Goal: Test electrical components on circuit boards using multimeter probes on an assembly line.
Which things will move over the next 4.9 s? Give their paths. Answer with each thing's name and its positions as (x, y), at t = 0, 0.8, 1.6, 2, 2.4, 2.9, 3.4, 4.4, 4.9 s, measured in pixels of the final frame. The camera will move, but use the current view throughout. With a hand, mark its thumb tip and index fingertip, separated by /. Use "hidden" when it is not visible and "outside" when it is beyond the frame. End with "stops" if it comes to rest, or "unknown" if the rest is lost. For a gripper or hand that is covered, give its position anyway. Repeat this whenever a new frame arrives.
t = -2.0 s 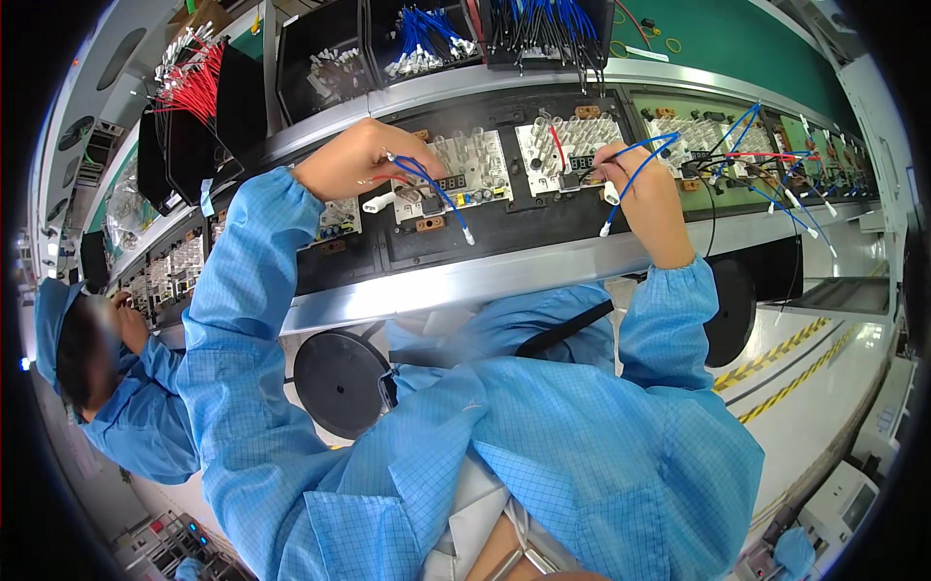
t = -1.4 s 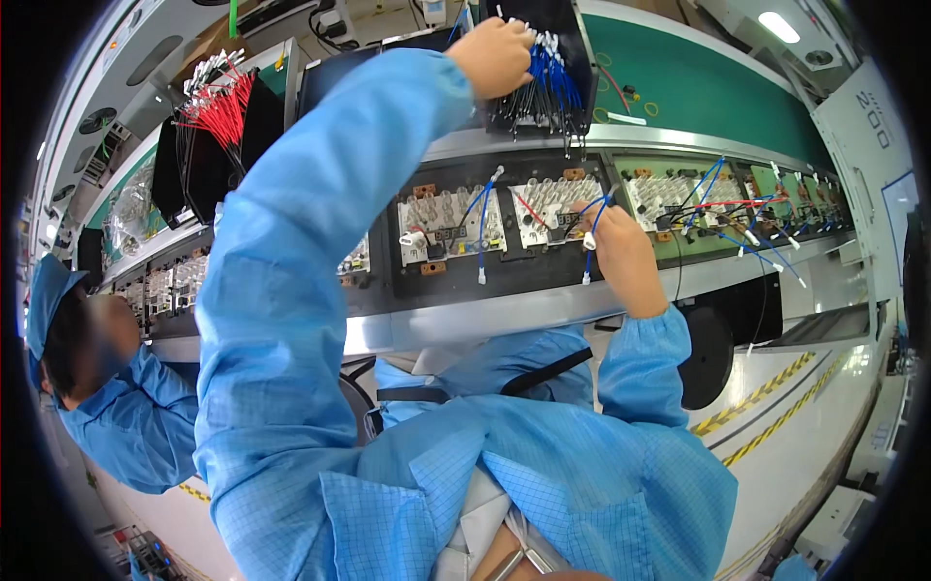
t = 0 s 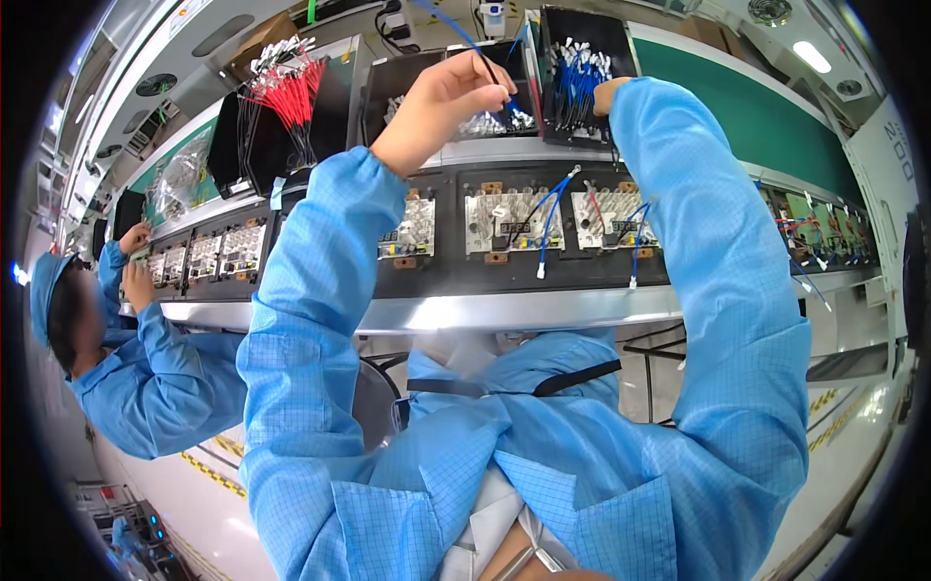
long blue and black wire: (468, 39) (519, 144) (536, 211) (536, 228) (542, 228) (541, 238) (544, 269) (564, 282) (564, 282)
long blue and black wire: hidden (643, 116) (776, 288) (771, 292) (764, 281) (692, 236) (684, 227) (666, 228) (702, 266)
left hand: (504, 93)/(497, 94) (509, 196)/(497, 192) (515, 223)/(523, 216) (517, 231)/(522, 223) (519, 233)/(516, 222) (521, 240)/(518, 232) (518, 233)/(518, 224) (231, 159)/(229, 146) (243, 154)/(237, 151)
right hand: (603, 117)/(607, 107) (663, 55)/(666, 80) (801, 290)/(791, 287) (796, 297)/(788, 292) (775, 285)/(769, 279) (678, 237)/(676, 231) (668, 235)/(666, 225) (682, 235)/(681, 229) (716, 273)/(725, 252)

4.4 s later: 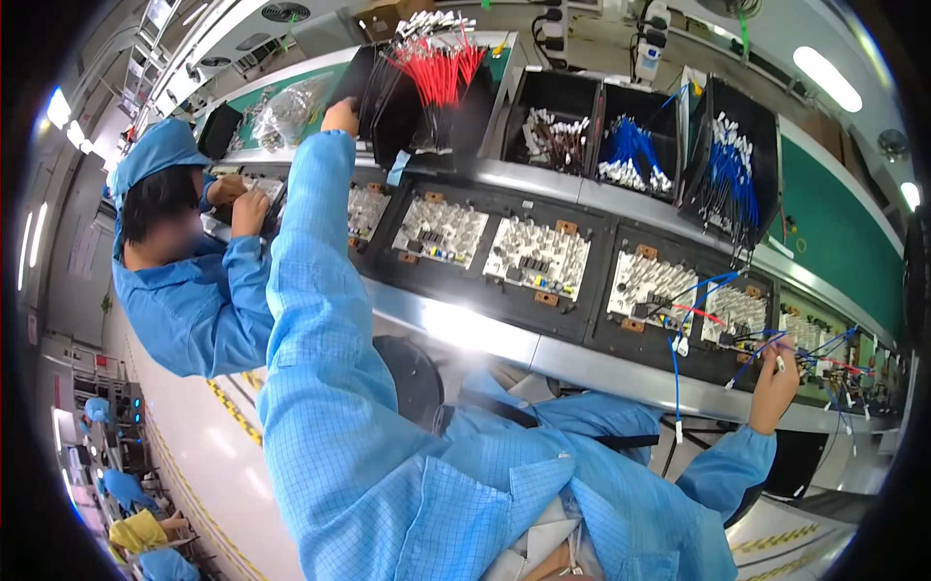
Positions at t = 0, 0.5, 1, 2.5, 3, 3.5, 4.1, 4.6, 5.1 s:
long blue and black wire: (772, 346) (789, 396) stops
black wire with white connector: hidden hidden (289, 48) (639, 387) (629, 388) (665, 389) (612, 400) (631, 391) (631, 391)
black wire with white connector: hidden hidden (294, 51) (744, 493) (744, 480) (747, 455) (738, 420) (735, 411) (729, 394)
left hand: (353, 111)/(354, 96) (366, 109)/(360, 104) (304, 57)/(302, 54) (633, 303)/(641, 299) (630, 301)/(642, 300) (637, 304)/(647, 302) (622, 329)/(640, 322) (591, 464)/(614, 457) (594, 455)/(610, 452)
right hand: (773, 349)/(774, 342) (789, 395)/(802, 378) (825, 513)/(844, 487) (770, 421)/(776, 393) (765, 415)/(768, 389) (750, 385)/(747, 375) (747, 359)/(744, 347) (744, 355)/(740, 345) (744, 340)/(740, 333)

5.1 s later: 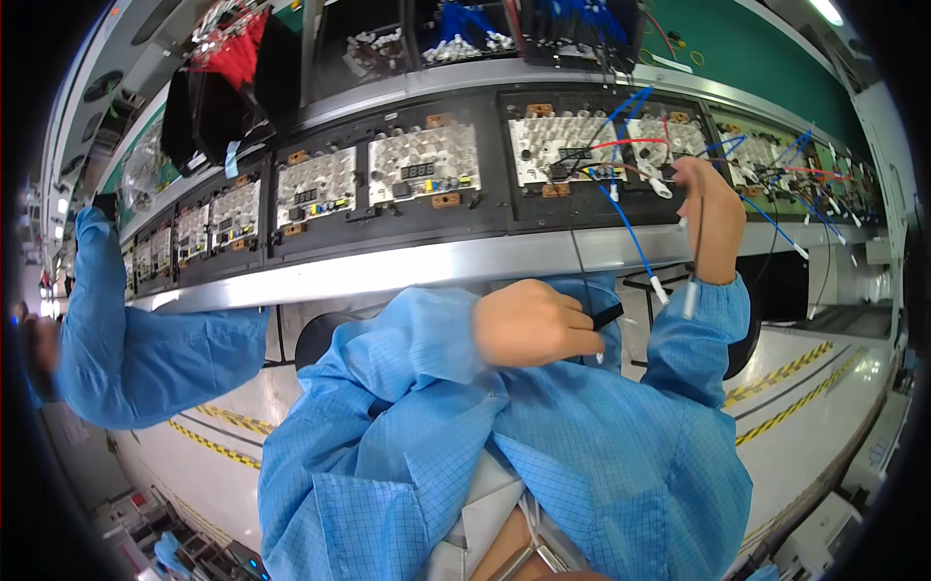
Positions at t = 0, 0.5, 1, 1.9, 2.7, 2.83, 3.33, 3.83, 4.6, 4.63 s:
black wire with white connector: (700, 225) (675, 243) (675, 243) (675, 243) (675, 243) (675, 243) (675, 243) hidden hidden hidden
black wire with white connector: hidden hidden hidden hidden (151, 120) (133, 125) (85, 126) (134, 185) (227, 88) (230, 100)
black wire with white connector: hidden hidden hidden hidden (152, 119) (135, 124) (101, 115) (139, 179) (266, 98) (252, 106)
left hand: (572, 355)/(588, 344) (313, 209)/(324, 190) (206, 117)/(204, 109) (167, 122)/(170, 121) (146, 121)/(148, 119) (121, 119)/(126, 117) (89, 135)/(93, 132) (200, 134)/(198, 118) (272, 139)/(277, 134) (273, 138)/(277, 137)
right hand: (689, 167)/(681, 162) (743, 222)/(726, 197) (800, 264)/(792, 241) (801, 254)/(792, 229) (802, 288)/(797, 266) (803, 277)/(797, 256) (810, 254)/(802, 227) (238, 113)/(273, 93) (260, 133)/(274, 111) (263, 130)/(276, 105)

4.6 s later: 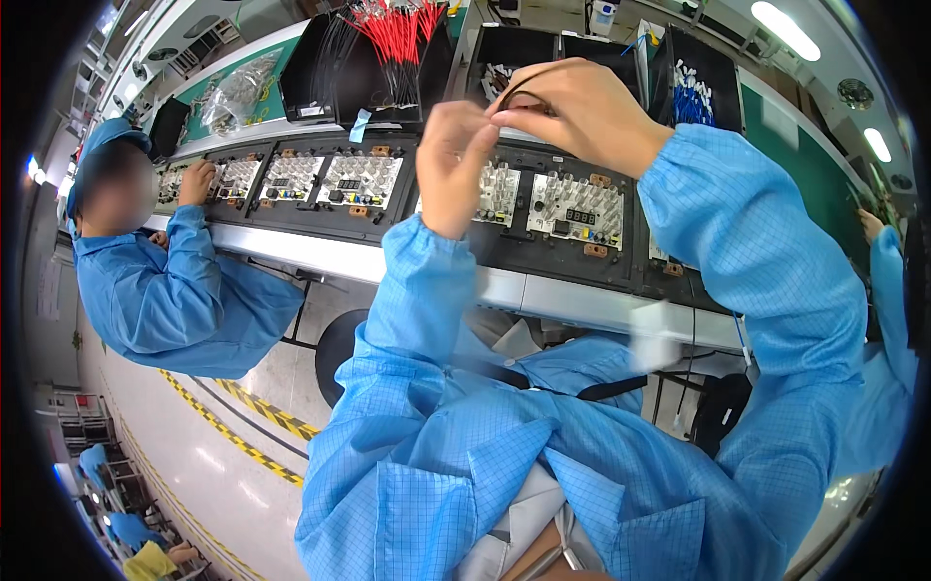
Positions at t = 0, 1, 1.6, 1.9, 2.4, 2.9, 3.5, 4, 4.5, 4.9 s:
black wire with white connector: (521, 78) (353, 240) (418, 261) (413, 271) (384, 263) (393, 264) stops
black wire with white connector: (547, 100) (591, 293) (604, 301) (589, 292) (581, 286) (549, 294) (528, 291) stops
red and black wire: hidden hidden hidden hidden hidden hidden (379, 55) (434, 49) (389, 137) (416, 165)
red and black wire: hidden hidden hidden hidden hidden hidden (382, 55) (442, 53) (580, 85) (645, 126)
left hand: (490, 129)/(491, 130) (425, 198)/(428, 194) (435, 203)/(439, 200) (436, 205)/(438, 199) (411, 204)/(418, 193) (393, 77)/(378, 73) (387, 63)/(376, 67) (471, 87)/(455, 86) (432, 167)/(430, 159) (435, 190)/(438, 180)
right hand: (504, 119)/(513, 103) (570, 206)/(564, 201) (563, 225)/(558, 223) (564, 222)/(562, 216) (576, 217)/(571, 213) (565, 226)/(561, 222) (598, 186)/(579, 176) (467, 113)/(471, 97) (554, 125)/(557, 132) (592, 176)/(592, 176)

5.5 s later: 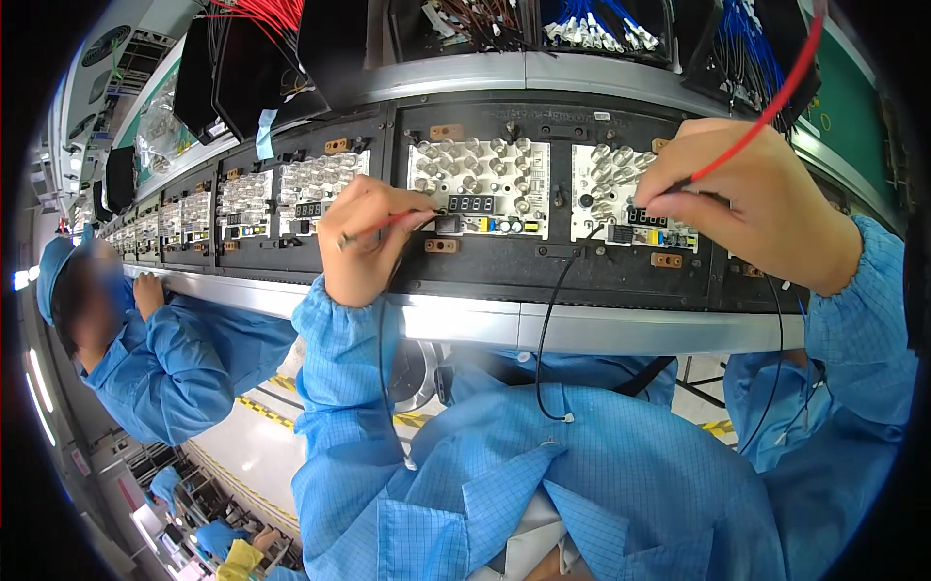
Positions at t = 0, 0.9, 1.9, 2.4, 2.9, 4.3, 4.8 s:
red and black wire: (387, 222) (391, 206) (387, 150) stops
red and black wire: (749, 134) (683, 199) (663, 153) stops
left hand: (422, 213)/(420, 202) (423, 208)/(424, 189) (495, 461)/(530, 420) (528, 367)/(548, 347) (518, 365)/(552, 352) (504, 366)/(528, 355) (384, 434)/(383, 375)
right hand: (667, 209)/(666, 201) (649, 221)/(642, 209) (672, 25)/(646, 6) outside (484, 40)/(495, 28) outside (414, 77)/(543, 39)

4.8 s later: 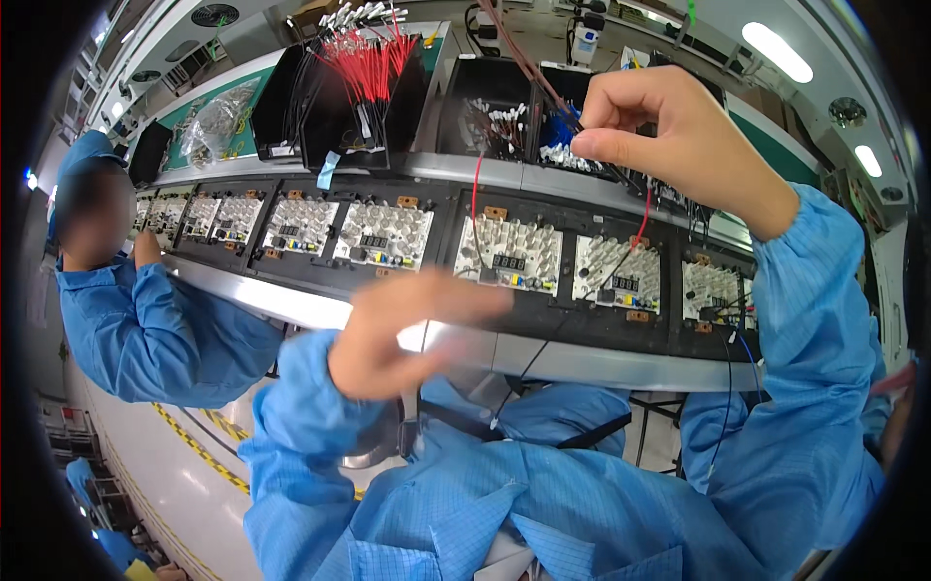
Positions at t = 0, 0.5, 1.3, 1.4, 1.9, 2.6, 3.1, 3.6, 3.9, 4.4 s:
brown wire with white connector: (519, 61) (442, 233) (471, 270) (471, 266) (475, 265) (485, 273) (495, 300) stops
brown wire with white connector: (529, 61) (553, 154) (775, 415) (768, 413) (723, 374) (681, 309) (665, 303) (648, 316) (680, 287) (680, 287)
left hand: (482, 355)/(500, 302) (514, 194)/(521, 168) (491, 261)/(498, 255) (491, 262)/(497, 253) (490, 261)/(491, 254) (484, 269)/(492, 254) (441, 281)/(452, 268) (443, 320)/(458, 291) (475, 331)/(498, 317) (512, 65)/(523, 61)
right hand: (577, 153)/(610, 154) (580, 228)/(606, 236) (765, 429)/(774, 413) (763, 419)/(771, 404) (704, 367)/(707, 359) (645, 295)/(644, 294) (634, 294)/(635, 290) (655, 343)/(649, 311) (861, 327)/(850, 292) (666, 148)/(681, 144)

